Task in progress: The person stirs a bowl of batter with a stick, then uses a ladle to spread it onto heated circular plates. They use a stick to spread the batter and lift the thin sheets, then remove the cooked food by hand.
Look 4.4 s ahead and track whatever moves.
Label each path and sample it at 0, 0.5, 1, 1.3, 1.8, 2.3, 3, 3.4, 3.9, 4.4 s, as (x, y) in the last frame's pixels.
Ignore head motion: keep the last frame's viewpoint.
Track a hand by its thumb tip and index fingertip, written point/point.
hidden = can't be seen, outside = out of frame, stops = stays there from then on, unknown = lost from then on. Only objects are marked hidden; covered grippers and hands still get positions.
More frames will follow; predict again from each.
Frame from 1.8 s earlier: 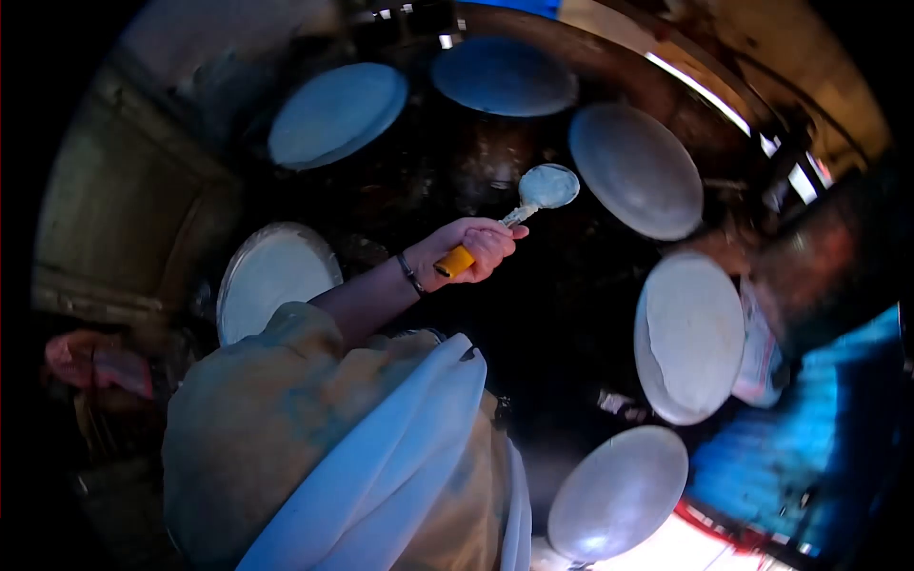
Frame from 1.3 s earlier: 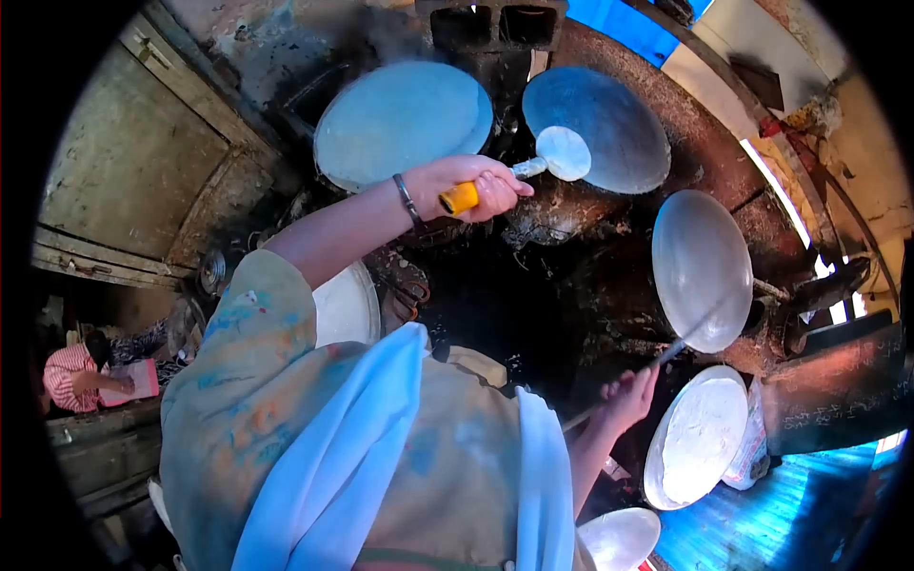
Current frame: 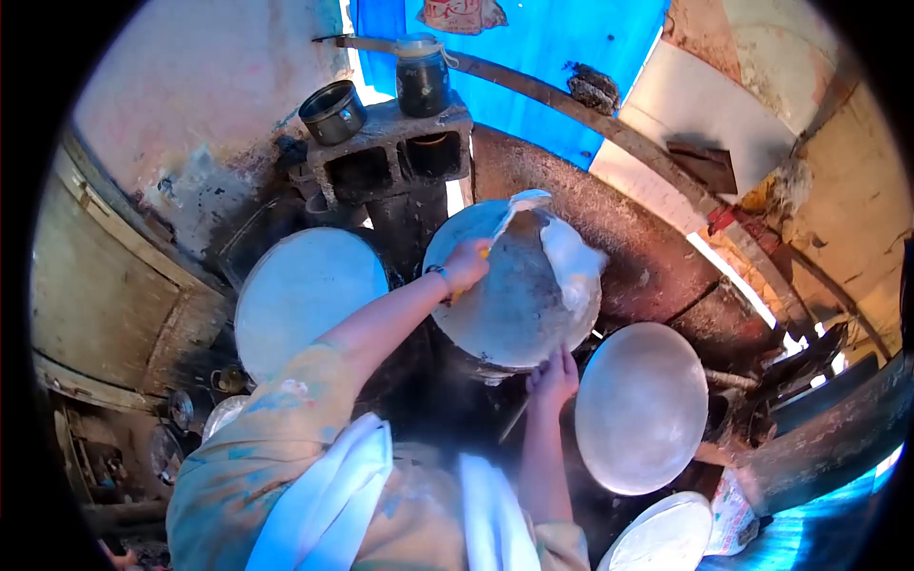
metal ladle with yellow handle: (501, 227) (407, 292) (332, 307) (326, 305) (333, 299) (341, 293) (328, 322) (347, 337) (285, 412) (277, 428)
long flat wooden spreading stick: (551, 363) (532, 323) (535, 303) (513, 293) (570, 289) (516, 281) (556, 288) (576, 336) (430, 334) (447, 375)
left hand: (482, 264)/(491, 241) (408, 327)/(413, 315) (334, 349)/(349, 328) (329, 352)/(342, 326) (344, 356)/(351, 318) (352, 354)/(361, 314) (342, 379)/(346, 337) (355, 390)/(364, 350) (300, 461)/(306, 421) (293, 471)/(299, 436)
right hand: (552, 350)/(555, 342) (527, 323)/(532, 318) (543, 323)/(544, 313) (542, 329)/(539, 323) (579, 304)/(576, 303) (542, 301)/(541, 294) (564, 299)/(558, 293) (595, 350)/(589, 340) (424, 355)/(425, 352) (442, 391)/(439, 395)

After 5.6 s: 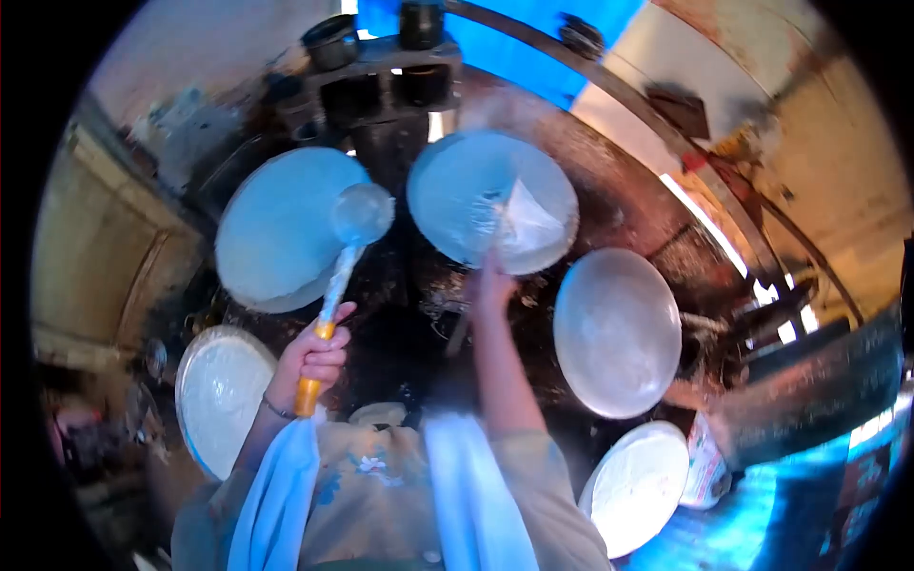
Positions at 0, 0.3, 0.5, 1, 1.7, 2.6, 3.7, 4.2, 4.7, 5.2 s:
metal ladle with yellow handle: (338, 285) (338, 284) (369, 245) (468, 259) (369, 232) (202, 427) (112, 428) (147, 464) (170, 455) (388, 387)
long flat wooden spreading stick: (490, 257) (488, 276) (536, 259) (474, 293) (489, 237) (385, 328) (171, 371) (173, 390) (221, 400) (483, 398)
left hand: (326, 343)/(349, 307) (328, 342)/(351, 303) (349, 302)/(386, 270) (478, 290)/(471, 284) (373, 255)/(384, 243) (217, 433)/(217, 426) (139, 456)/(132, 435) (152, 477)/(154, 460) (187, 481)/(188, 460) (362, 447)/(395, 409)
right hand: (488, 254)/(487, 249) (484, 284)/(483, 274) (533, 266)/(530, 258) (475, 315)/(467, 307) (501, 272)/(507, 257) (386, 357)/(398, 344) (208, 407)/(200, 382) (208, 423)/(199, 401) (255, 430)/(248, 408) (459, 450)/(470, 438)

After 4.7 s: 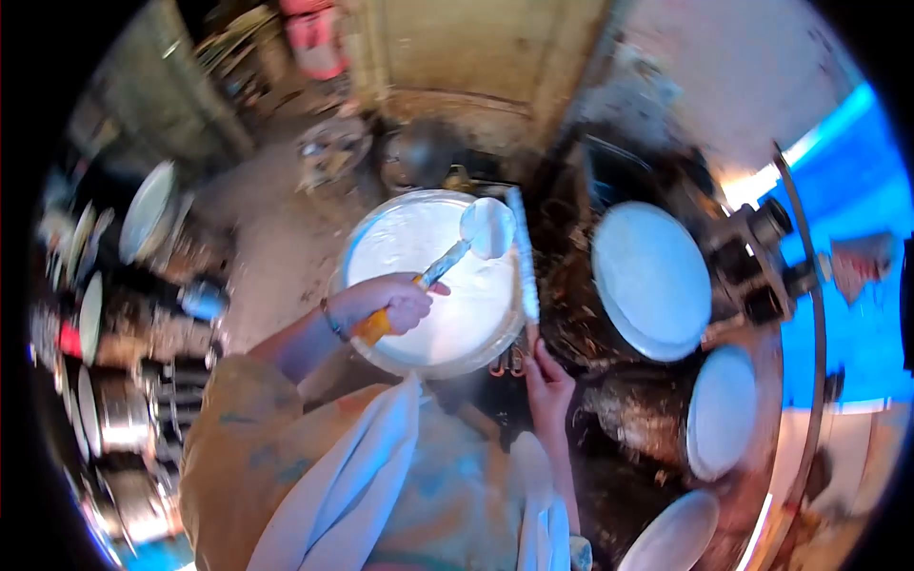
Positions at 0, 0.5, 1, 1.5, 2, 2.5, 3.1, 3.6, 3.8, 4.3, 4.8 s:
metal ladle with yellow handle: (443, 264) (697, 476) outside (695, 559) (714, 515) (708, 507) (729, 550) (729, 508) (726, 473) (731, 474) (727, 483)
long flat wooden spreading stick: (530, 307) (647, 509) outside outside outside outside outside (673, 559) outside (676, 559) (667, 549)
left hand: (426, 300)/(447, 290) (660, 490)/(675, 485) outside (685, 552)/(689, 556) (697, 518)/(705, 511) (681, 515)/(689, 509) (703, 554)/(708, 552) (705, 522)/(708, 519) (703, 490)/(706, 487) (701, 501)/(709, 489) (697, 508)/(706, 499)
right hand: (528, 360)/(540, 341) (600, 520)/(615, 521) outside outside outside/(647, 570) (652, 570)/(647, 570) outside outside/(658, 569) outside outside/(666, 567) outside/(650, 565)

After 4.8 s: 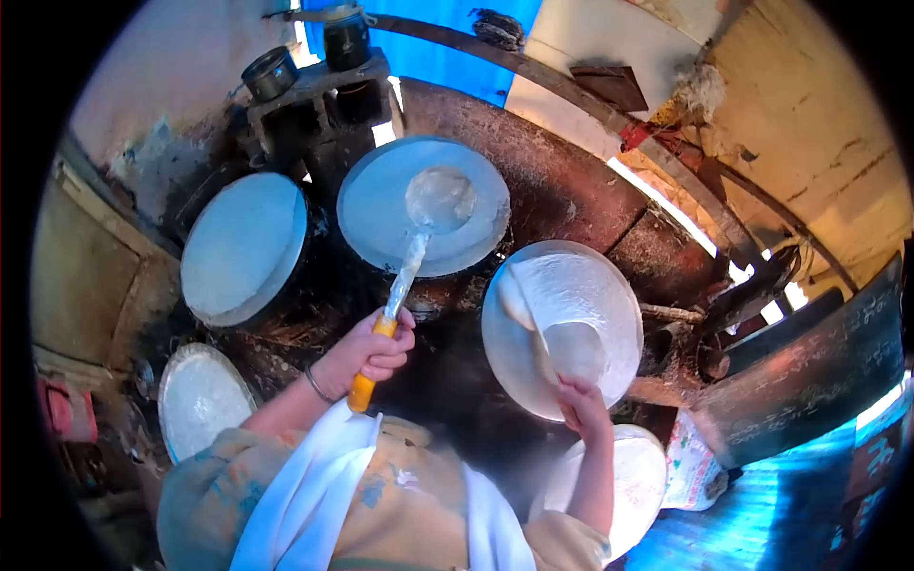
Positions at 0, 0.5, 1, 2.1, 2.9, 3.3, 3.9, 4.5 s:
metal ladle with yellow handle: (403, 283) (411, 308) (367, 331) (326, 349) (474, 386) (489, 369) (500, 385) (489, 315)
long flat wooden spreading stick: (546, 354) (549, 384) (538, 364) (495, 418) (560, 417) (585, 410) (501, 391) (537, 394)
left hand: (399, 351)/(408, 325) (408, 369)/(417, 345) (357, 386)/(369, 367) (316, 399)/(327, 382) (452, 420)/(461, 412) (459, 404)/(474, 389) (497, 428)/(500, 428) (487, 339)/(502, 336)
right hand: (561, 391)/(556, 383) (580, 425)/(572, 416) (522, 398)/(524, 385) (476, 453)/(481, 447) (574, 409)/(572, 399) (577, 415)/(579, 407) (494, 416)/(490, 405) (525, 408)/(543, 396)

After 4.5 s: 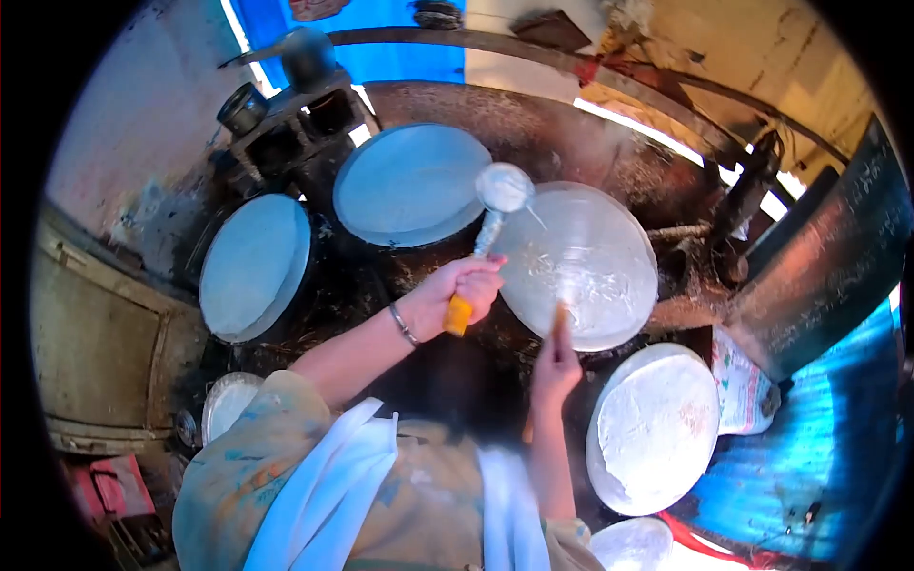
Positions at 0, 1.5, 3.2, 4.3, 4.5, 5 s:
metal ladle with yellow handle: (486, 240) (454, 320) (499, 512) (344, 501) (275, 534) (340, 504)
long flat wooden spreading stick: (560, 321) (704, 355) (695, 557) (412, 472) (354, 479) (414, 450)
left hand: (490, 263)/(503, 257) (433, 353)/(450, 349) (443, 530)/(453, 518) (365, 522)/(363, 510) (317, 559)/(308, 538) (357, 531)/(360, 508)
right hand: (551, 338)/(566, 322) (678, 393)/(677, 400) (645, 561)/(644, 557) (438, 496)/(430, 478) (400, 511)/(381, 485) (460, 482)/(451, 464)

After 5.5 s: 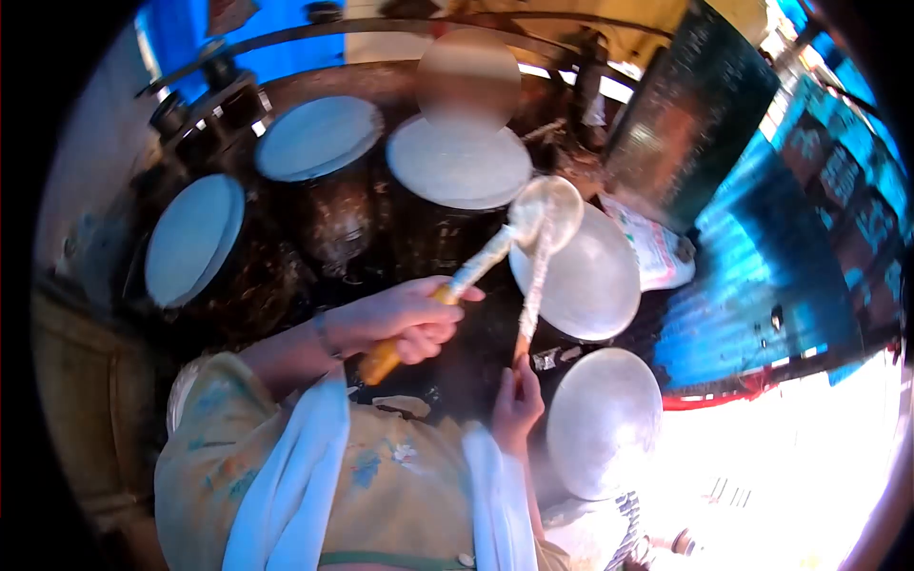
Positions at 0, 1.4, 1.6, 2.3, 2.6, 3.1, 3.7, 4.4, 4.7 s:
metal ladle with yellow handle: (476, 267) (542, 209) (518, 211) (474, 200) (482, 195) (484, 208) (477, 205) (470, 226) (447, 223)
long flat wooden spreading stick: (530, 314) (586, 298) (595, 276) (600, 281) (586, 278) (604, 299) (572, 275) (612, 307) (558, 283)
left hand: (458, 320)/(478, 303) (530, 225)/(541, 212) (501, 233)/(511, 221) (466, 239)/(475, 228) (475, 245)/(480, 229) (479, 257)/(486, 240) (473, 250)/(479, 235) (465, 266)/(475, 251) (437, 266)/(454, 250)
right hand: (508, 371)/(522, 357) (582, 291)/(585, 292) (590, 292)/(594, 291) (606, 313)/(602, 309) (596, 302)/(592, 299) (616, 316)/(611, 312) (589, 301)/(583, 300) (619, 327)/(613, 325) (563, 312)/(559, 305)

